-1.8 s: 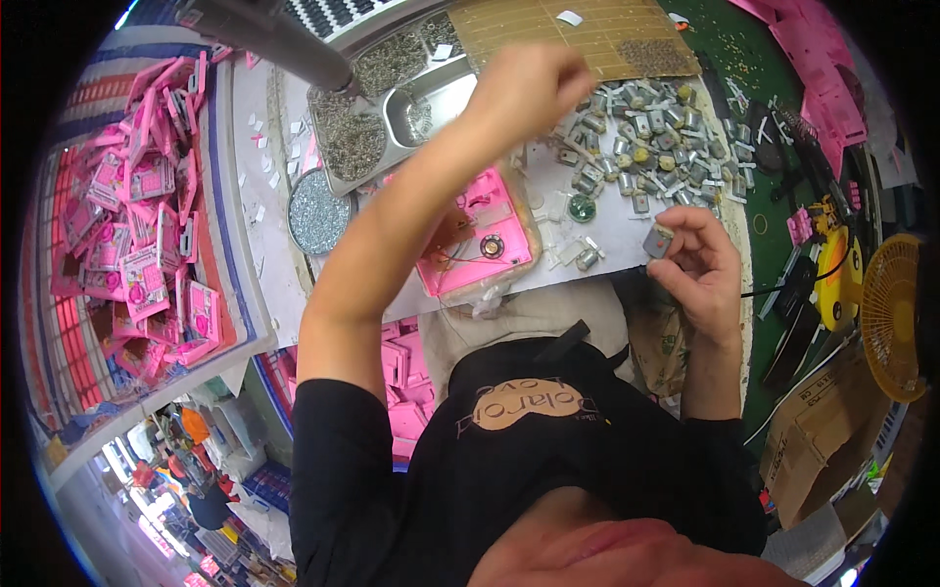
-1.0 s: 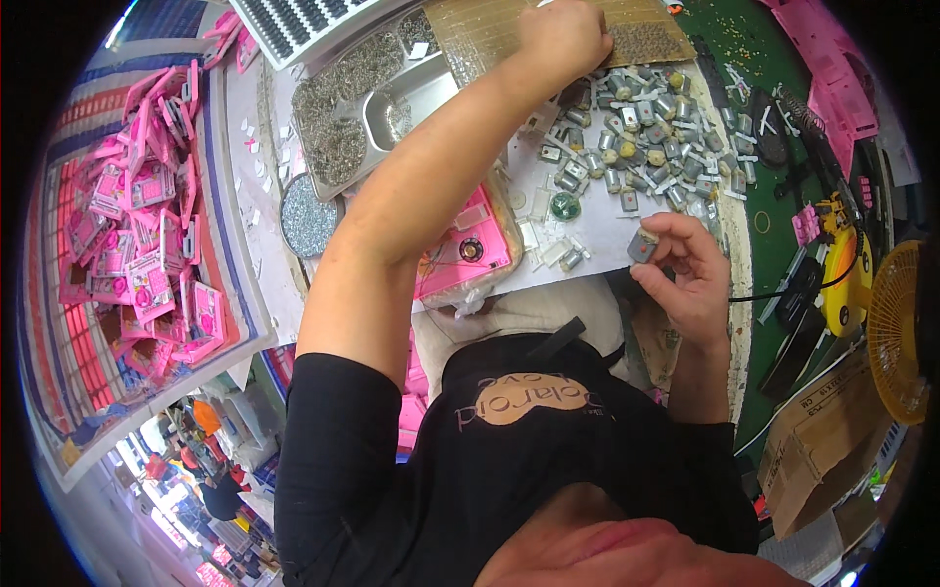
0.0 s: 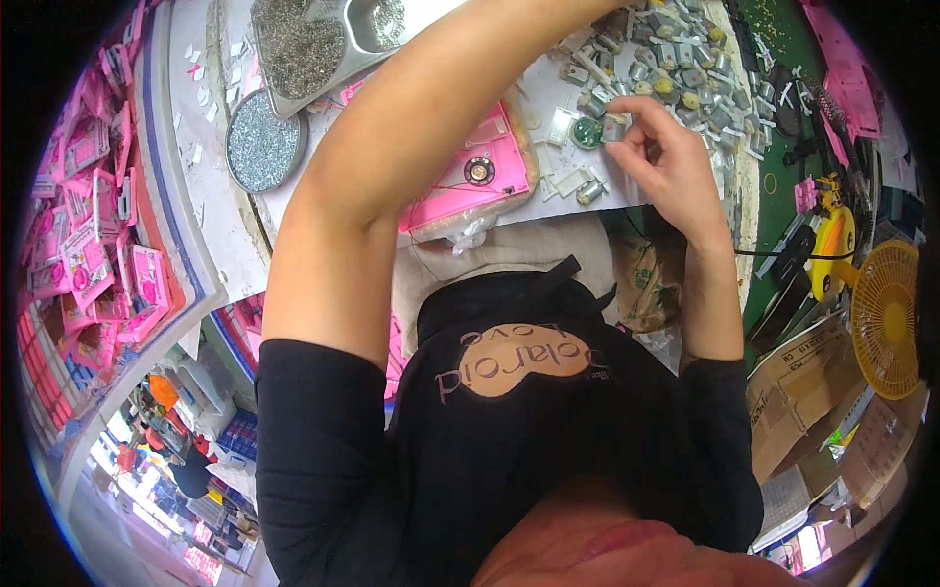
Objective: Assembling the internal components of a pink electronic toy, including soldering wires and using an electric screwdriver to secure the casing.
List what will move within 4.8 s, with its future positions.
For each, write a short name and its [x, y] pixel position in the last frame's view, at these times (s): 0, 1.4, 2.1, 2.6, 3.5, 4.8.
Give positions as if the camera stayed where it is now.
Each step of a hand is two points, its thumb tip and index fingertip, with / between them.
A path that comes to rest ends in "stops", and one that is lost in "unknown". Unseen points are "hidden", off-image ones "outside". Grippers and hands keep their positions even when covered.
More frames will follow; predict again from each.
small silver motor: [615, 128] [530, 183] [507, 209] [505, 188] [478, 91] hidden
left hand: outside [507, 221]/[494, 195] [488, 216]/[484, 198] [488, 205]/[478, 192] [413, 136]/[385, 91] [392, 142]/[381, 136]
right hand: [618, 149]/[611, 111] [527, 210]/[517, 157] [525, 220]/[510, 203] [528, 204]/[510, 186] [491, 97]/[478, 71] [414, 115]/[398, 109]

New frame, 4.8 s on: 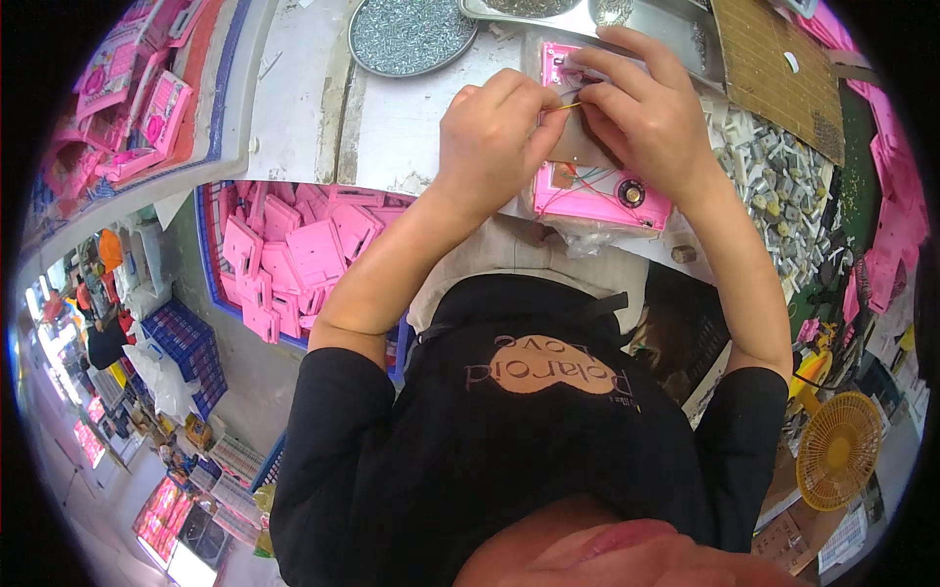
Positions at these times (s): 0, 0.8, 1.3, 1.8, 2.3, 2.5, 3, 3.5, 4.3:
black soldering iron: hidden hidden hidden hidden hidden hidden hidden [744, 229] [717, 199]
thin yellow wire: [567, 106] [592, 99] [610, 96] [633, 100] [653, 106] hidden hidden hidden hidden
left hand: [557, 113]/[555, 102] [557, 115]/[556, 92] [604, 109]/[606, 97] [557, 69]/[544, 41] [643, 114]/[645, 104] [620, 106]/[624, 96] [647, 124]/[649, 118] stops
right hand: [594, 105]/[593, 92] [619, 103]/[619, 90] [634, 107]/[637, 96] [658, 113]/[662, 102] [662, 120]/[666, 110] [740, 181]/[748, 176] [857, 318]/[856, 319] [745, 249]/[763, 235] [716, 220]/[733, 201]

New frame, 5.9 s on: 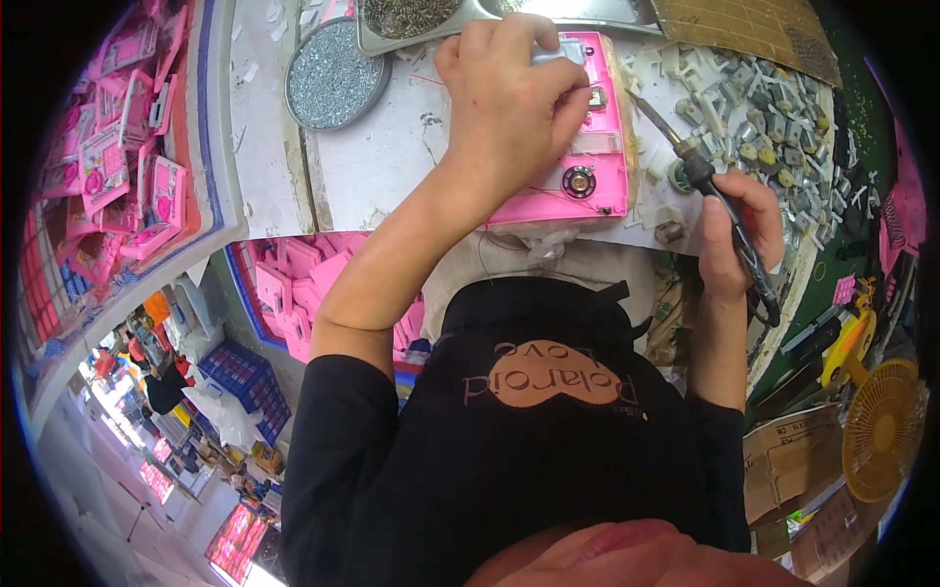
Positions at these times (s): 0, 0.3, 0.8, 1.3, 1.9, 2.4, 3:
black soldering iron: [699, 172] [710, 175] [708, 177] [700, 178] [689, 178] [675, 180] [683, 183]
left hand: [580, 94]/[575, 88] [580, 92]/[574, 86] [577, 94]/[580, 81] [579, 106]/[588, 93] [578, 114]/[570, 114] [579, 114]/[572, 117] [575, 118]/[570, 123]
right hand: [700, 200]/[719, 175] [714, 204]/[733, 179] [711, 206]/[732, 183] [704, 208]/[723, 185] [692, 207]/[709, 179] [676, 207]/[695, 182] [681, 210]/[701, 188]

